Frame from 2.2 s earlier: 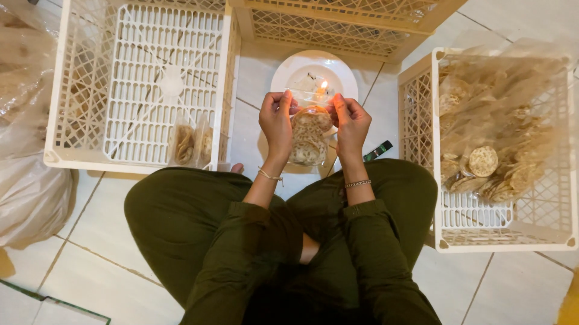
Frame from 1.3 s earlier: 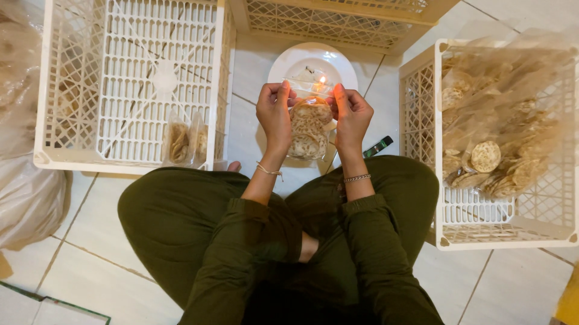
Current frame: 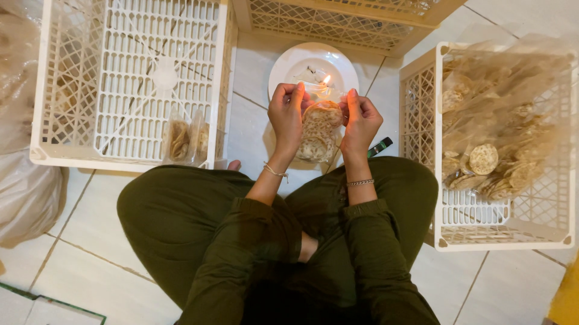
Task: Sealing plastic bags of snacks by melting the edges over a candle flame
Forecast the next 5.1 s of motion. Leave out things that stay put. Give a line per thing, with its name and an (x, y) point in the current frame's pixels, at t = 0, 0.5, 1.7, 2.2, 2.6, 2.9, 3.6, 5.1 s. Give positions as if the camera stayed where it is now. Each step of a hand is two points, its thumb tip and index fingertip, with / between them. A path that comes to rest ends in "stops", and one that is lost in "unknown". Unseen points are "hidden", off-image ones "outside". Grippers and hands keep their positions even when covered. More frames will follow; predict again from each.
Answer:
clear bag of round crackers: (319, 131) (321, 132) (320, 139) (322, 143) (324, 144) (325, 143) (327, 143) (321, 131)
left hand: (299, 84)/(301, 91) (302, 85)/(306, 93) (304, 106)/(308, 111) (314, 109)/(315, 116) (321, 113)/(319, 119) (322, 114)/(321, 120) (333, 119)/(329, 117) (302, 89)/(302, 97)
right hand: (353, 89)/(346, 98) (356, 91)/(348, 100) (343, 116)/(347, 100) (336, 122)/(347, 99) (332, 124)/(342, 99) (330, 124)/(338, 103) (335, 118)/(333, 120) (351, 93)/(344, 95)

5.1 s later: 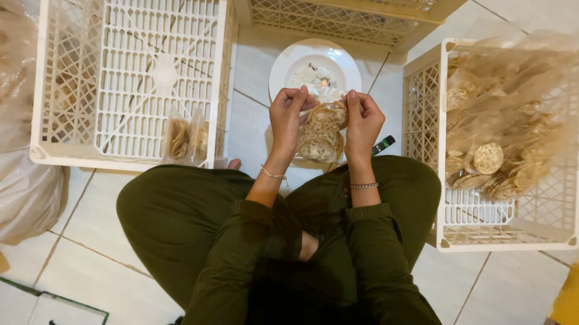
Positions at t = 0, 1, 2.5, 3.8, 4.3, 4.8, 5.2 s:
clear bag of round crackers: (322, 130) (324, 132) (329, 133) (333, 135) stops
left hand: (303, 87)/(304, 95) (307, 87)/(308, 93) (316, 89)/(317, 96) (322, 90)/(322, 96) (324, 91)/(323, 97) stops
right hand: (354, 92)/(347, 93) (356, 91)/(350, 96) (363, 94)/(357, 100) (368, 98)/(360, 106) (369, 101)/(362, 108) (372, 102)/(365, 109) (373, 105)/(365, 111)

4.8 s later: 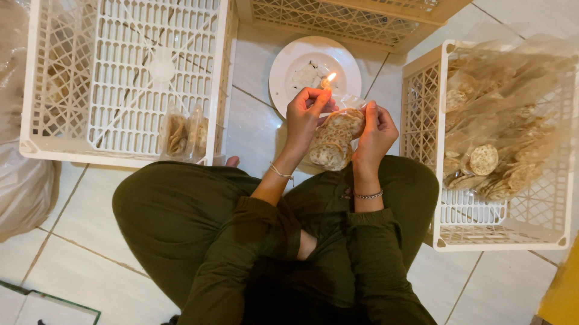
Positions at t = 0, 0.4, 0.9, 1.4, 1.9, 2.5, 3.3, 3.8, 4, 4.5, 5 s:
clear bag of round crackers: (336, 137) (336, 138) (336, 139) (335, 138) (334, 142) (331, 145) (331, 144) (323, 140) (323, 135) (323, 129) (323, 130)
left hand: (328, 90)/(327, 97) (329, 90)/(328, 97) (330, 93)/(329, 101) (337, 109)/(335, 112) (334, 116)/(333, 118) (337, 120)/(334, 121) (336, 119)/(334, 118) (312, 96)/(313, 101) (306, 92)/(307, 98) (306, 84)/(307, 90) (306, 85)/(307, 91)
right hand: (374, 103)/(366, 109) (374, 106)/(365, 112) (374, 111)/(367, 114) (355, 116)/(354, 103) (343, 119)/(345, 115) (339, 120)/(341, 119) (342, 116)/(341, 117) (363, 107)/(354, 104) (358, 104)/(350, 107) (359, 92)/(352, 97) (358, 92)/(352, 97)

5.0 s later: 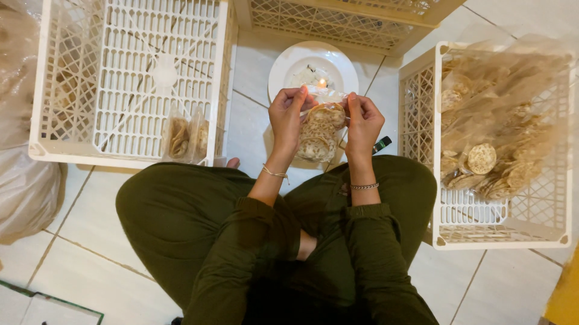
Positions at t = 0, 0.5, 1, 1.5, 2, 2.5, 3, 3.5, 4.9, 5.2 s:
clear bag of round crackers: (320, 130) (321, 130) (326, 134) (331, 137) (332, 137) (330, 135) (328, 132) (321, 139) (278, 156) (277, 157)
left hand: (303, 87)/(304, 93) (303, 86)/(304, 92) (311, 89)/(312, 94) (321, 92)/(321, 97) (323, 92)/(323, 97) (319, 89)/(320, 94) (322, 98)/(322, 102) (326, 109)/(325, 110) (273, 157)/(260, 117) (265, 154)/(264, 140)
right hand: (353, 93)/(348, 98) (353, 93)/(348, 97) (361, 100)/(355, 103) (368, 106)/(363, 111) (370, 108)/(364, 114) (365, 105)/(360, 110) (357, 108)/(358, 94) (331, 115)/(330, 98) (273, 162)/(276, 142) (276, 166)/(275, 137)

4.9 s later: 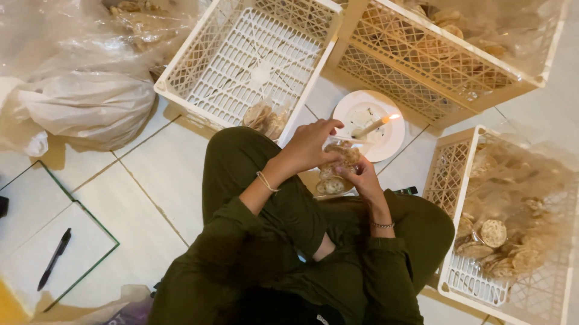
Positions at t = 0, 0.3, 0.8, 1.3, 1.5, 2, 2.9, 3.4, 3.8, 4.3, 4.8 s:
clear bag of round crackers: (337, 166) (334, 168) (235, 74) (256, 113) stops
clear bag of round crackers: (518, 261) (518, 261) (518, 261) (518, 261) (518, 261) (518, 261) (518, 261) (544, 245) (537, 243) (471, 209) (365, 173)
left hand: (341, 161)/(343, 128) (331, 159)/(332, 149) (239, 75)/(221, 83) (251, 116)/(241, 102) (262, 118)/(245, 108) (265, 105)/(243, 96) (367, 199)/(363, 180) (344, 203)/(342, 181) (345, 202)/(343, 179) (408, 218)/(416, 184) (376, 191)/(367, 159)
right hand: (332, 169)/(339, 154) (333, 173)/(339, 151) (341, 164)/(339, 153) (339, 164)/(338, 152) (335, 165)/(335, 152) (351, 164)/(350, 158) (567, 275)/(569, 269) (515, 244)/(560, 268) (531, 250)/(539, 262) (478, 221)/(495, 210) (383, 174)/(387, 154)

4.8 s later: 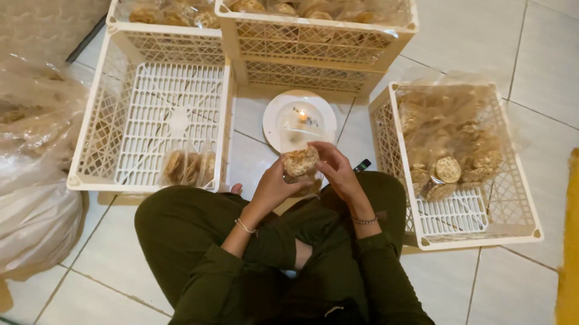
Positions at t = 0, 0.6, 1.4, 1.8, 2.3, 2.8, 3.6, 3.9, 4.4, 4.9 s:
clear bag of round crackers: (301, 166) (303, 173) (299, 171) (301, 170) (301, 169) (301, 169) (311, 171) (312, 171) (305, 176) (312, 170)
left hand: (313, 181)/(296, 153) (295, 155)/(293, 153) (290, 153)/(291, 150) (285, 151)/(288, 147) (287, 156)/(289, 153) (286, 157)/(288, 155) (303, 161)/(302, 163) (305, 160)/(304, 167) (306, 160)/(304, 157) (306, 162)/(307, 161)
right hand: (311, 162)/(310, 141) (311, 154)/(306, 148) (324, 153)/(327, 138) (319, 155)/(317, 148) (315, 158)/(319, 152) (316, 158)/(320, 151) (316, 157)/(317, 152) (315, 160)/(315, 153) (310, 162)/(309, 159) (317, 156)/(316, 151)

